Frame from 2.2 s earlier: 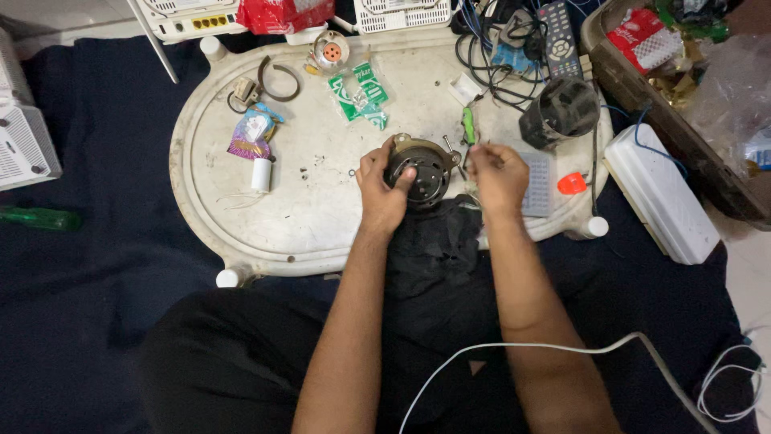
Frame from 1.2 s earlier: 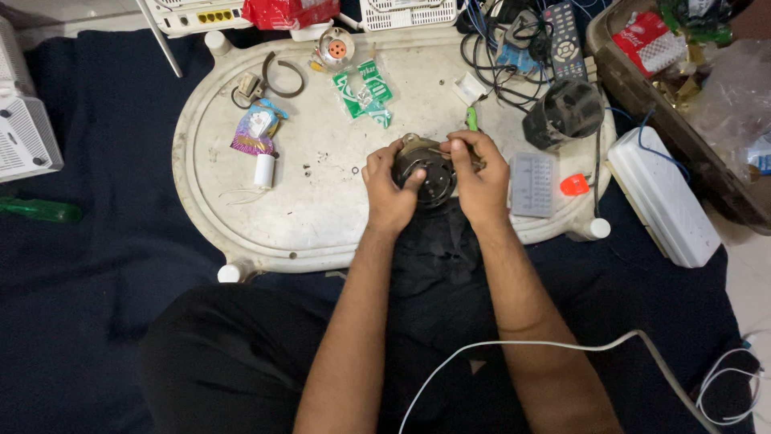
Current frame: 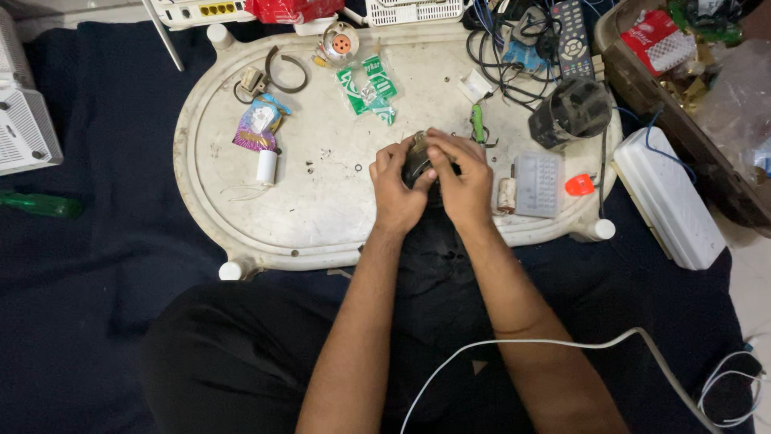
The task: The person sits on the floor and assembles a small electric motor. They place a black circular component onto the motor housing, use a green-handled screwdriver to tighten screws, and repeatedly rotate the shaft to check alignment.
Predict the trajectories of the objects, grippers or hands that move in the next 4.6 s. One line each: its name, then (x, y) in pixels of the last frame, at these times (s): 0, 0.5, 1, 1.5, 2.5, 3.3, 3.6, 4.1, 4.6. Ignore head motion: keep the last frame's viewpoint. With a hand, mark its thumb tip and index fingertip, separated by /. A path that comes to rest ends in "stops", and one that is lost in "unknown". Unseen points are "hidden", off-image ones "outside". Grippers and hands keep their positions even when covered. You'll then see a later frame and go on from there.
light green-handled screwdriver: (478, 127) (478, 127) (478, 127) (480, 125) (489, 118) (497, 120) stops
long metal screw: hidden hidden (490, 162) (485, 165) hidden (491, 154) (491, 146) hidden hidden
long metal screw: (460, 138) (460, 138) (460, 138) (460, 138) (460, 138) (460, 138) (487, 124) (487, 135) hidden
bent dark metal bracket: (485, 145) (485, 145) (475, 152) (474, 147) (476, 129) (486, 131) stops
left hand: (435, 177)/(412, 137) (422, 171)/(398, 138) (421, 171)/(399, 140) (431, 174)/(407, 141) (430, 172)/(405, 139) (428, 172)/(405, 139) (426, 169)/(401, 138) (407, 163)/(380, 142) (409, 163)/(379, 143)
right hand: (430, 151)/(430, 138) (551, 131)/(521, 147) (475, 168)/(483, 157) (473, 169)/(478, 164) (471, 157)/(488, 137) (475, 152)/(472, 157) (475, 145)/(482, 133) (468, 138)/(470, 132) (451, 145)/(455, 138)

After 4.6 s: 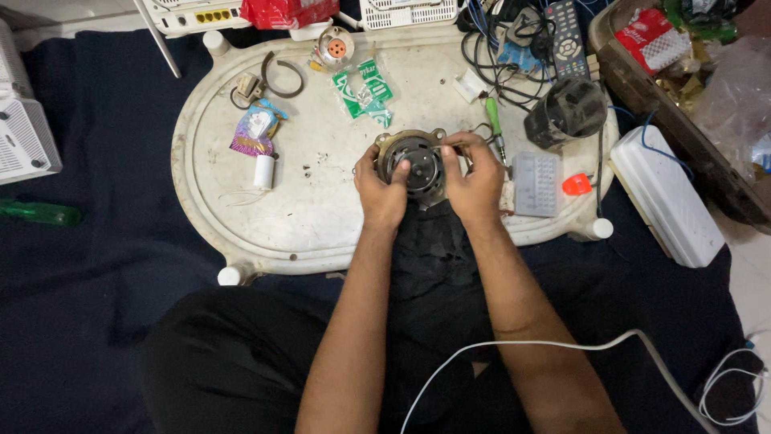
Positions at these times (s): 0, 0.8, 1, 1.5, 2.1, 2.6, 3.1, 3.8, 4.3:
left hand: (406, 165)/(376, 146) (412, 169)/(383, 146) (412, 170)/(383, 146) (407, 167)/(375, 149) (418, 172)/(384, 147) (415, 170)/(384, 148) (423, 172)/(385, 148) (434, 188)/(396, 151) (437, 196)/(385, 150)
right hand: (447, 148)/(451, 141) (437, 154)/(440, 141) (442, 153)/(446, 143) (440, 153)/(445, 145) (440, 153)/(446, 146) (462, 155)/(448, 149) (453, 145)/(454, 146) (450, 152)/(447, 152) (447, 155)/(443, 152)

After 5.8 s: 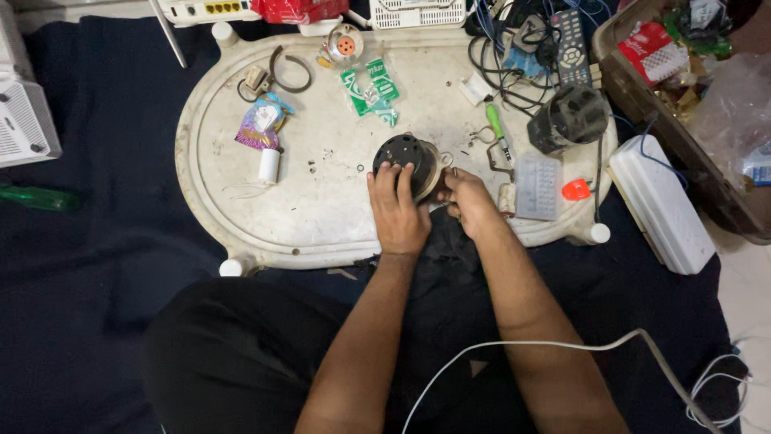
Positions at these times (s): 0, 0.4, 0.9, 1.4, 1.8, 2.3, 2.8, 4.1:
round black electric motor: (408, 168) (415, 167) (414, 165) (429, 154) (435, 165) (448, 168) (443, 172) (442, 165)
left hand: (420, 199)/(408, 166) (423, 201)/(418, 179) (427, 199)/(417, 171) (440, 184)/(399, 145) (421, 157)/(406, 136) (457, 185)/(427, 135) (444, 160)/(420, 137) (451, 169)/(409, 139)
right hand: (447, 177)/(440, 176) (449, 176)/(440, 174) (449, 168)/(440, 170) (462, 146)/(459, 147) (467, 144)/(465, 143) (480, 141)/(463, 139) (465, 151)/(458, 145) (483, 142)/(471, 145)

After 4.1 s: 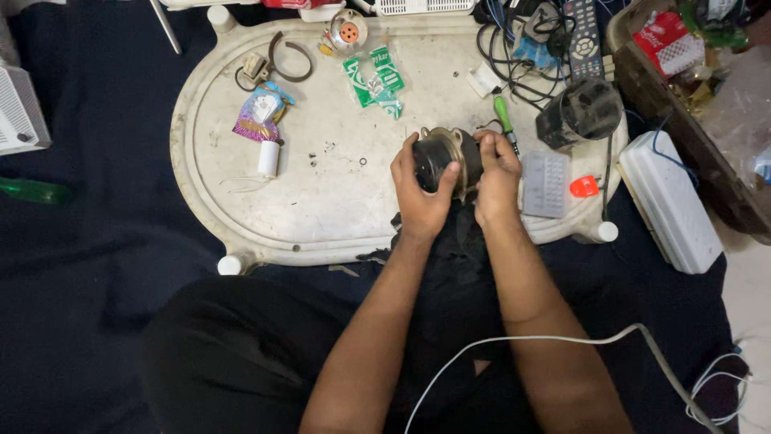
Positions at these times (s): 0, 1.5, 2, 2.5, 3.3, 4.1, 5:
round black electric motor: (446, 162) (443, 176) (444, 180) (440, 177) (443, 179) (442, 183) (450, 180)
left hand: (456, 167)/(414, 135) (441, 168)/(420, 151) (437, 169)/(424, 152) (443, 164)/(422, 148) (443, 161)/(419, 156) (437, 166)/(418, 161) (468, 192)/(431, 154)
right hand: (489, 139)/(476, 142) (481, 145)/(457, 147) (468, 151)/(452, 150) (468, 149)/(477, 140) (457, 160)/(455, 149) (455, 164)/(453, 150) (460, 163)/(461, 140)

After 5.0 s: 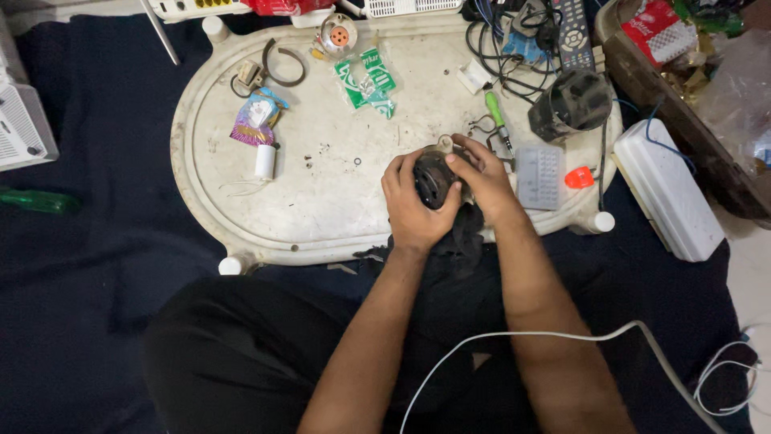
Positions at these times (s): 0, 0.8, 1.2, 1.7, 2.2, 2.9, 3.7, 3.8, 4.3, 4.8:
round black electric motor: (440, 177) (438, 175) (441, 175) (452, 175) (445, 189) (446, 193) (443, 185) (442, 184) (429, 172) (425, 169)
left hand: (456, 187)/(418, 151) (459, 182)/(420, 149) (461, 182)/(423, 148) (450, 190)/(433, 137) (445, 201)/(432, 150) (459, 205)/(440, 158) (457, 184)/(423, 155) (457, 183)/(424, 155) (432, 153)/(399, 155) (420, 147)/(396, 152)
right hand: (450, 160)/(450, 137) (462, 146)/(451, 144) (460, 145)/(456, 152) (473, 147)/(465, 149) (468, 153)/(457, 149) (466, 154)/(455, 153) (479, 142)/(470, 137) (477, 139)/(471, 133) (453, 144)/(442, 139) (442, 144)/(436, 137)

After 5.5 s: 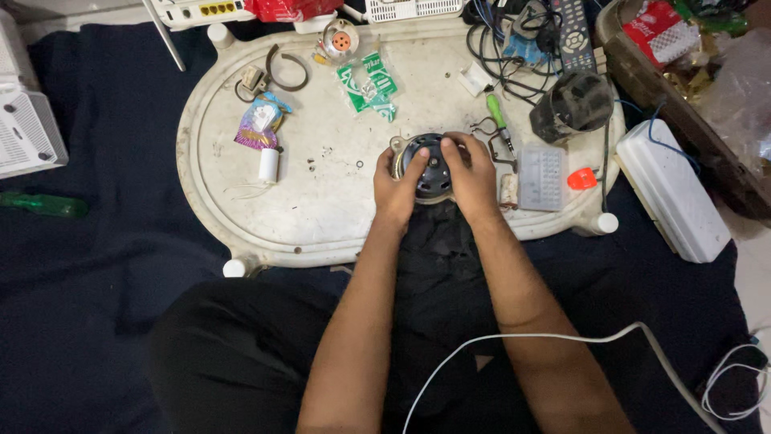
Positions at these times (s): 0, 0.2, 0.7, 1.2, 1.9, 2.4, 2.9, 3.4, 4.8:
round black electric motor: (428, 168) (429, 167) (386, 152) (396, 162) (407, 163) (427, 177) (422, 175) stops
long metal screw: hidden hidden (471, 165) (471, 165) (467, 147) hidden hidden hidden hidden
left hand: (423, 153)/(395, 150) (422, 153)/(397, 148) (370, 142)/(351, 148) (380, 151)/(365, 154) (392, 148)/(373, 153) (439, 167)/(401, 150) (429, 161)/(397, 149) (424, 160)/(394, 149) (424, 164)/(401, 150)
right hand: (448, 147)/(450, 139) (467, 136)/(443, 137) (433, 149)/(427, 144) (437, 151)/(429, 148) (468, 153)/(471, 135) (464, 146)/(465, 136) (426, 152)/(425, 140) (421, 146)/(417, 137) (420, 153)/(416, 139)

